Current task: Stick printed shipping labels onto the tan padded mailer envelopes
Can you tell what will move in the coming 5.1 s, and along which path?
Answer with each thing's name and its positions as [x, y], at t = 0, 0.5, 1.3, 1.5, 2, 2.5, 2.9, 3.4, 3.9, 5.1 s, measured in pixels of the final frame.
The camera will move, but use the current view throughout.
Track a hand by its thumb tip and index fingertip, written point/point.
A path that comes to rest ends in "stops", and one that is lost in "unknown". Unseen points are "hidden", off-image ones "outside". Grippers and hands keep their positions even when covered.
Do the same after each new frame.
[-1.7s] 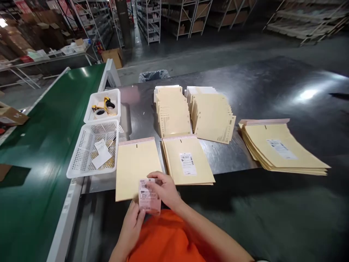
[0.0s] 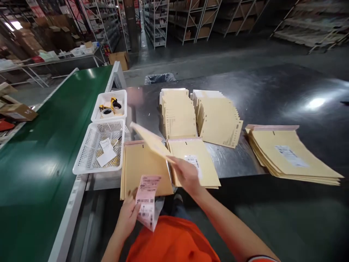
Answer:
strip of shipping labels: [148, 201] [151, 193] [144, 200] [145, 217] [126, 188] [146, 193] [148, 187] [142, 194] [146, 196] [147, 206]
tan padded mailer: [154, 143] [195, 162] [194, 163] [194, 163] [194, 163] [194, 163] hidden hidden hidden hidden
tan padded mailer: [144, 167] [144, 167] [144, 167] [144, 167] [144, 167] [166, 137] [197, 162] stops
tan padded mailer: hidden hidden hidden hidden hidden [145, 167] [145, 167] [145, 167] [145, 167] [161, 140]
white shipping label: [176, 168] [196, 165] [192, 166] [192, 166] [192, 166] hidden hidden hidden hidden hidden
white shipping label: hidden hidden [142, 175] [143, 172] [143, 175] [172, 170] [196, 165] [192, 163] stops
left hand: [139, 205]/[144, 197] [146, 203]/[151, 196] [142, 198]/[145, 203] [148, 228]/[149, 229] [128, 196]/[130, 193] [140, 201]/[144, 196] [146, 199]/[149, 197] [144, 192]/[144, 191] [141, 196]/[140, 208] [135, 207]/[140, 211]
right hand: [172, 168]/[164, 161] [187, 181]/[184, 174] [143, 163]/[143, 166] [144, 159]/[143, 160] [141, 175]/[142, 161] [183, 166]/[177, 158] [191, 181]/[188, 176] [145, 189]/[142, 190] [145, 167]/[145, 170] [178, 168]/[169, 161]

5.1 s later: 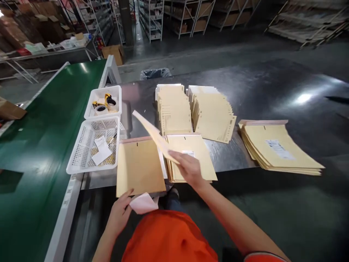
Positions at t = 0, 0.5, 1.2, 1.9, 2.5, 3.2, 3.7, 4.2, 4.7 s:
strip of shipping labels: [143, 203] [150, 198] [140, 202] [143, 205] [136, 190] [141, 190] [151, 194] [141, 200] [122, 191]
tan padded mailer: [156, 138] [190, 158] [190, 158] [190, 158] [190, 158] hidden hidden hidden hidden
tan padded mailer: [140, 167] [140, 167] [140, 167] [140, 167] [140, 167] [188, 155] stops
white shipping label: hidden hidden hidden [139, 172] [139, 165] [188, 159] stops
left hand: [131, 205]/[136, 209] [135, 197]/[142, 197] [140, 203]/[138, 198] [142, 208]/[145, 213] [133, 202]/[136, 199] [140, 200]/[143, 198] [147, 202]/[145, 191] [137, 197]/[139, 201] [125, 196]/[128, 194]
right hand: [174, 164]/[164, 157] [168, 190]/[164, 180] [142, 201]/[141, 199] [140, 158]/[140, 160] [139, 179]/[135, 167] [198, 174]/[189, 172] [149, 181]/[148, 180] [140, 159]/[140, 161] [133, 178]/[130, 166]

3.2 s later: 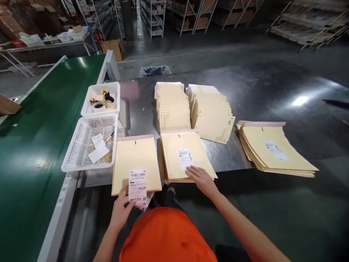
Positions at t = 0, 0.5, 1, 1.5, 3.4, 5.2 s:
strip of shipping labels: [137, 188] [147, 193] [137, 199] [118, 190] [140, 196] [134, 181]
left hand: [136, 199]/[139, 197] [143, 202]/[141, 191] [133, 196]/[135, 200] [121, 195]/[124, 192] [134, 185]/[135, 196] [131, 190]/[136, 189]
right hand: [195, 174]/[186, 171] [146, 181]/[144, 180] [137, 158]/[137, 159] [130, 177]/[127, 165] unknown

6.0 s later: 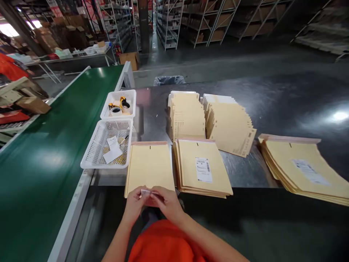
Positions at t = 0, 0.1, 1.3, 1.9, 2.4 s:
strip of shipping labels: [147, 194] [151, 196] [148, 209] [151, 196] [152, 207]
tan padded mailer: [151, 167] [151, 167] [153, 169] [206, 166] [209, 165]
left hand: [149, 195]/[149, 191] [147, 188]/[150, 193] [140, 207]/[146, 205] [139, 198]/[145, 196] [132, 204]/[121, 186]
right hand: [153, 195]/[150, 194] [153, 185]/[150, 186] [150, 194]/[144, 183] [201, 185]/[197, 180] [157, 203]/[154, 208]

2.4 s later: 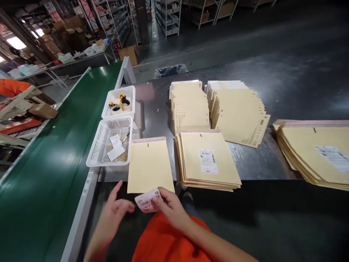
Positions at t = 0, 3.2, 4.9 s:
strip of shipping labels: [149, 201] [155, 197] hidden
left hand: [130, 198]/[121, 181] [151, 201]/[145, 185] unknown
right hand: [153, 198]/[151, 202] [155, 191]/[155, 190] unknown

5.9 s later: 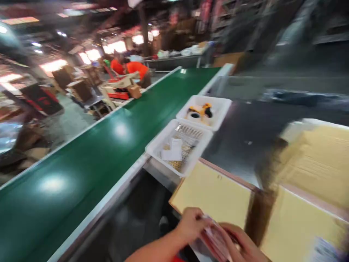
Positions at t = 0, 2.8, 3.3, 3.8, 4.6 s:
strip of shipping labels: [213, 239] [216, 244] [196, 245] [188, 205] [195, 217]
tan padded mailer: hidden [220, 203] [220, 203] [220, 203] [337, 239]
white shipping label: hidden hidden [212, 208] [210, 222] outside
left hand: [217, 224]/[206, 229] [215, 226]/[207, 230] [194, 246]/[191, 249] [190, 209]/[190, 209] [185, 210]/[184, 207]

